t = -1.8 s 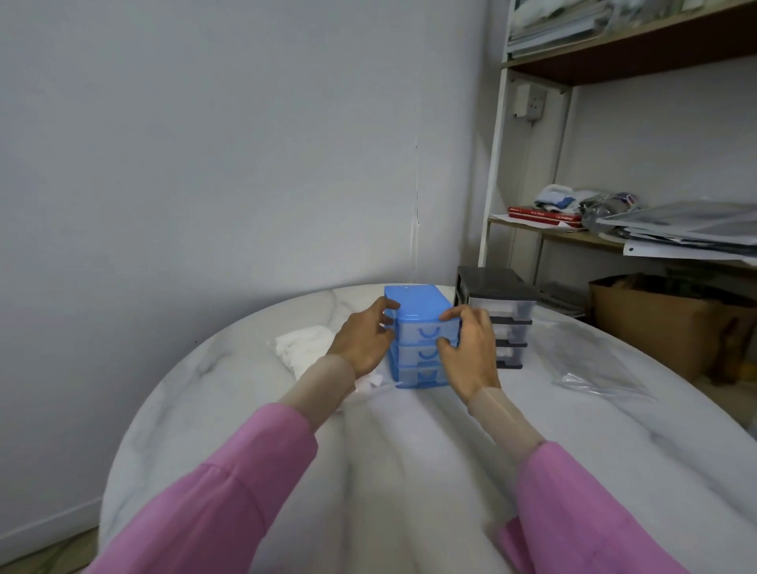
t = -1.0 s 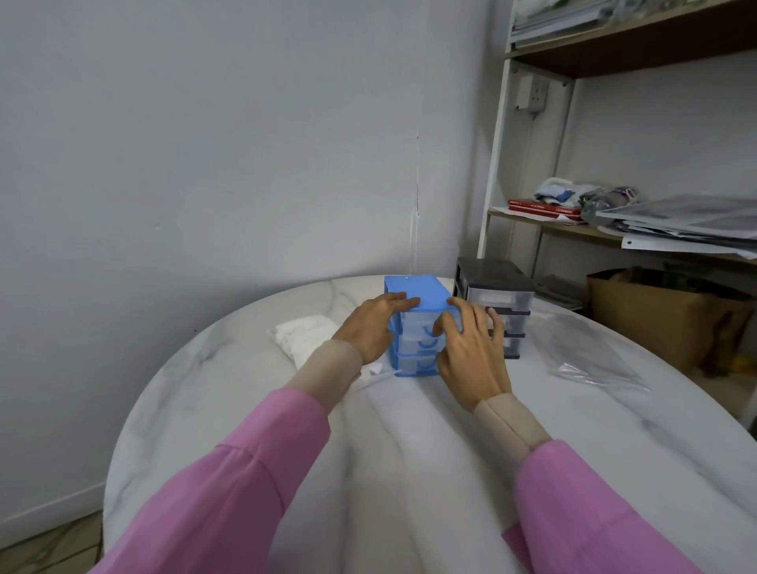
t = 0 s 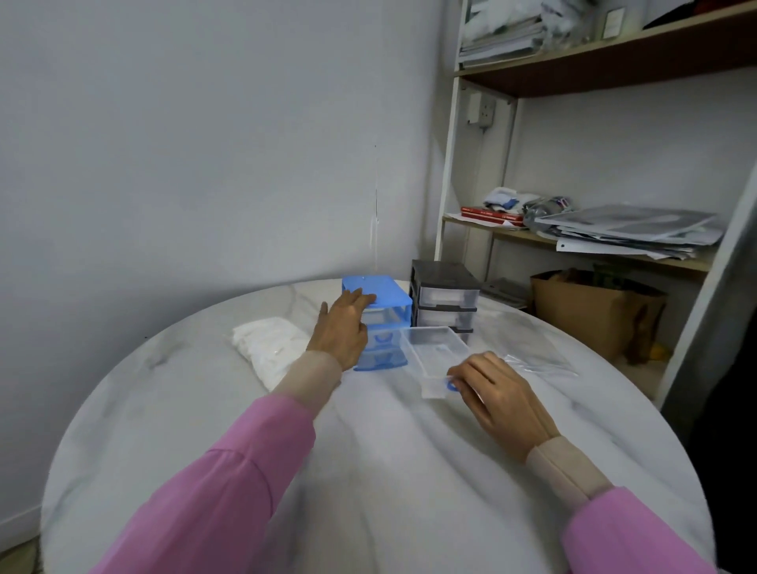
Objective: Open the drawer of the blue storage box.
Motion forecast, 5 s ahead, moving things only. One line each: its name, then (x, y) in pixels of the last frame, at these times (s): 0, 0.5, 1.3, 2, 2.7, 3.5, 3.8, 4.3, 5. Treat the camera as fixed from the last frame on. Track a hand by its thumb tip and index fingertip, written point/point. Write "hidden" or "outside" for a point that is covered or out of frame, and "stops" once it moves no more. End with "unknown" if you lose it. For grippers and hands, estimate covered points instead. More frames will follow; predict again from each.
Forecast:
clear drawer with blue handle: (438, 360) (498, 386) (508, 387) stops
clear drawer with blue handle: (381, 337) (381, 337) (381, 337) (377, 337) (402, 358) (451, 373) (445, 361) stops
left hand: (351, 320)/(369, 288) (384, 339)/(398, 314) (354, 320)/(373, 284) (351, 319)/(373, 283) (352, 315)/(372, 284) (356, 319)/(372, 289) (351, 307)/(370, 287) (358, 299)/(372, 287) (356, 294)/(369, 285)
right hand: (457, 372)/(453, 377) (515, 419)/(498, 409) (405, 379)/(383, 328) (407, 384)/(398, 361) (424, 392)/(420, 394) (458, 393)/(454, 391) (427, 370)/(415, 359) (390, 364)/(380, 341) (390, 383)/(382, 377)

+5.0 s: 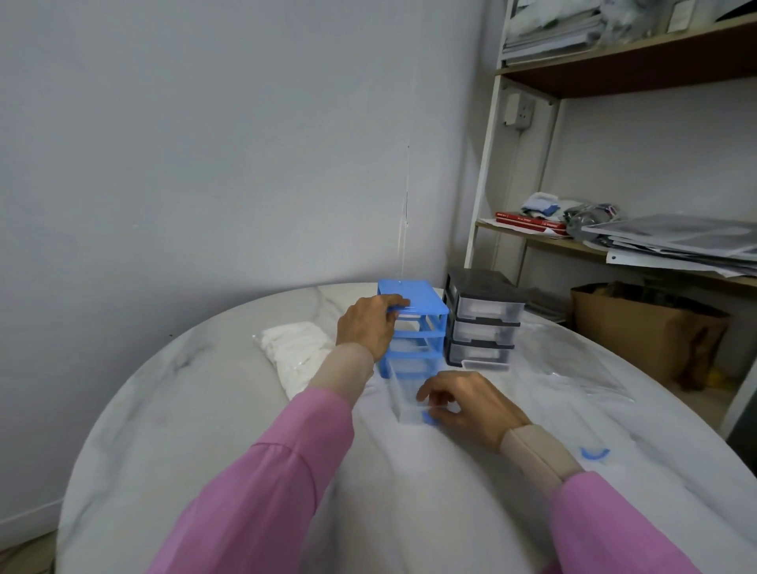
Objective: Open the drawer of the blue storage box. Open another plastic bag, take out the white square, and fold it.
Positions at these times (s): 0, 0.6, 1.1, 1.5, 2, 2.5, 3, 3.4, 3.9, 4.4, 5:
blue storage box frame: (414, 327) (406, 323) (393, 321) (392, 314) (387, 320) stops
clear drawer with blue handle: (494, 385) (494, 385) (494, 385) (494, 385) (501, 401) stops
clear drawer with blue handle: (415, 392) (433, 387) (421, 389) (437, 387) (445, 388) (451, 390) (434, 394) stops
left hand: (391, 303)/(405, 293) (383, 308)/(394, 294) (368, 305)/(382, 287) (381, 329)/(400, 294) (467, 390)/(473, 378) (462, 397)/(473, 384) (351, 367)/(370, 358) (324, 389)/(341, 363) (337, 387)/(337, 394) (342, 392)/(343, 393) (336, 392)/(335, 394)
right hand: (427, 402)/(419, 395) (435, 406)/(425, 404) (421, 414)/(412, 411) (427, 407)/(417, 403) (511, 399)/(517, 368) (512, 400)/(514, 372) (407, 388)/(395, 384) (346, 389)/(338, 409) (347, 380)/(338, 397) (352, 393)/(338, 404) (344, 391)/(336, 407)

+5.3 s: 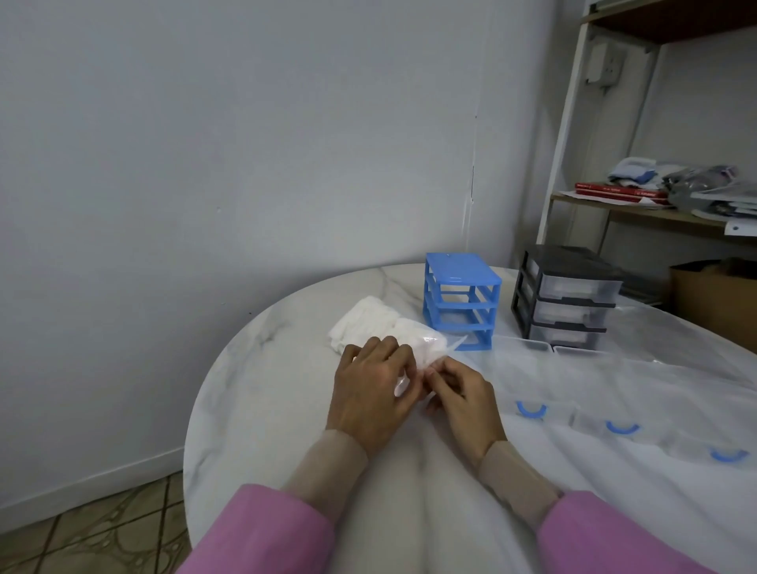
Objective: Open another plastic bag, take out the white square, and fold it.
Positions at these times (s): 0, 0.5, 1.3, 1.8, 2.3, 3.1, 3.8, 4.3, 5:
plastic bag of white squares: (386, 331) (384, 333) (384, 334) (391, 341) (403, 352) (395, 350) (383, 356) (356, 351) (368, 356)
bunch of white cotton squares: hidden hidden hidden hidden hidden (428, 356) (430, 369) (437, 376) (452, 401)
left hand: (419, 369)/(409, 377) (416, 370)/(404, 389) (377, 336)/(374, 362) (386, 337)/(377, 345) (398, 387)/(410, 314) (402, 362)/(407, 316) (407, 384)/(417, 325) (423, 387)/(423, 327) (427, 394)/(438, 333)
right hand: (425, 368)/(420, 384) (421, 370)/(421, 390) (436, 377)/(440, 402) (440, 377)/(436, 383) (465, 367)/(447, 351) (425, 365)/(445, 324) (436, 367)/(441, 347) (430, 367)/(441, 338) (422, 410)/(433, 377)

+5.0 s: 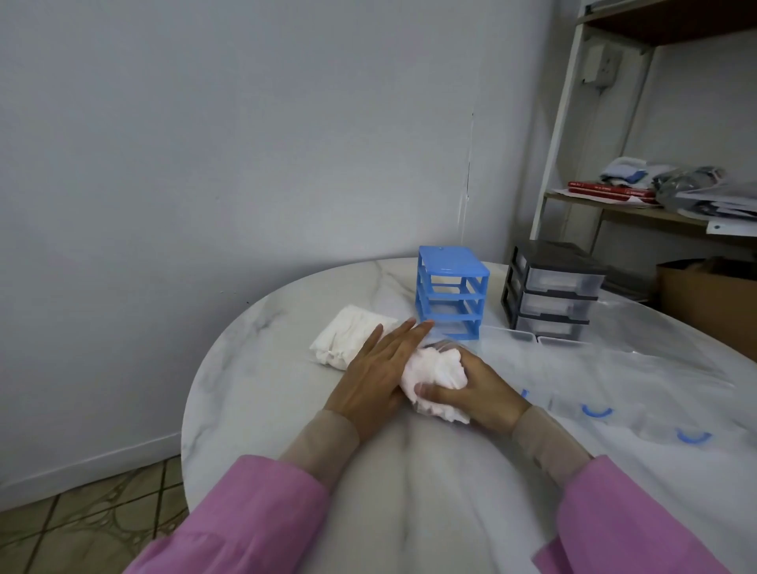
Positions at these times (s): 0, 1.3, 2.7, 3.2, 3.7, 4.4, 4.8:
bunch of white cotton squares: (436, 382) (529, 413) (517, 435) stops
white cotton square: hidden hidden (509, 387) (514, 366) (512, 368) (503, 369) (476, 351)
left hand: (415, 378)/(426, 320) (387, 373)/(442, 316) (498, 381)/(498, 391) (482, 360)/(492, 363) (480, 366)/(496, 361) (489, 367)/(493, 364) (464, 348)/(470, 350)
right hand: (408, 390)/(420, 361) (494, 397)/(507, 379) (510, 363)/(514, 359) (516, 367)/(548, 348) (514, 363)/(533, 363) (512, 369)/(538, 358) (503, 404)/(509, 401)

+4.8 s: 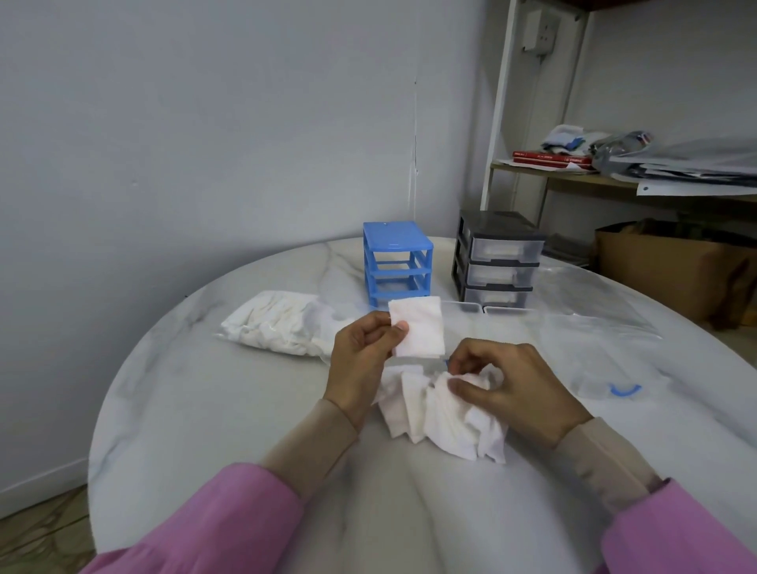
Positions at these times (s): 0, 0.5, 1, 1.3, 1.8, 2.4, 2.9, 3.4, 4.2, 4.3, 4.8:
bunch of white cotton squares: (445, 412) (445, 412) (445, 412) (445, 412) (445, 412) (445, 412) (445, 412) (436, 409) (428, 420) stops
white cotton square: (416, 327) (422, 327) (418, 331) (428, 339) (437, 346) (451, 349) (428, 336) (408, 333) (410, 336) (412, 337) (433, 349)
white cotton square: (465, 396) (468, 356) (480, 342) (470, 363) (458, 356) (456, 353) (431, 339) (409, 334) (411, 337) (413, 339) hidden
white cotton square: hidden hidden hidden hidden hidden hidden hidden (462, 404) (468, 409) (473, 400) (464, 367)
left hand: (405, 325)/(410, 326) (411, 331)/(413, 335) (406, 333)/(391, 315) (425, 345)/(433, 343) (434, 349)/(442, 314) (432, 337)/(442, 311) (413, 328)/(416, 330) (408, 336)/(427, 320) (411, 342)/(428, 320) (415, 344)/(430, 321) (437, 350)/(453, 327)
right hand: (446, 378)/(450, 375) (464, 330)/(471, 333) (486, 318)/(494, 322) (463, 340)/(470, 329) (458, 340)/(445, 327) (462, 339)/(438, 323) (452, 341)/(431, 320) (448, 401)/(440, 372) (450, 382)/(455, 380) (455, 371)/(463, 372) (455, 361)/(456, 340)

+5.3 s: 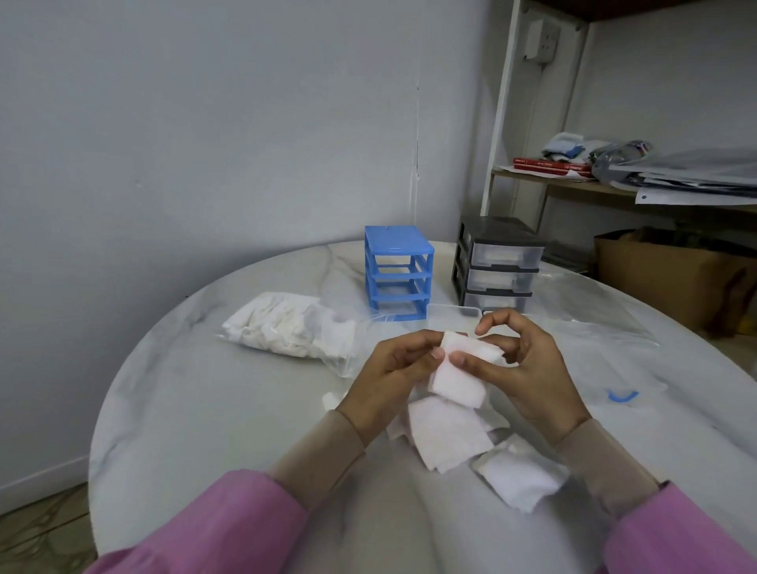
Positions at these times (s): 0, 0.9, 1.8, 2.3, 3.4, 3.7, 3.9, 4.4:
white cotton square: (435, 365) (439, 351) (416, 342) (410, 340) (429, 359) (433, 356) (425, 359) (427, 354)
white cotton square: (464, 369) (456, 365) (417, 343) (411, 341) hidden hidden hidden hidden
white cotton square: (450, 433) (450, 433) (450, 433) (447, 411) (464, 379) (461, 384) (453, 381) (456, 380)
left hand: (440, 352)/(458, 337) (439, 360)/(450, 335) (401, 332)/(394, 315) (396, 337)/(422, 329) (431, 338)/(451, 347) (442, 353)/(451, 348) (429, 341)/(438, 351) (441, 355)/(445, 344)
right hand: (452, 356)/(476, 335) (456, 347)/(473, 339) (455, 358)/(466, 340) (430, 379)/(433, 380) (451, 342)/(463, 359) (446, 347)/(467, 366) (439, 369)/(452, 360) (444, 358)/(460, 368)

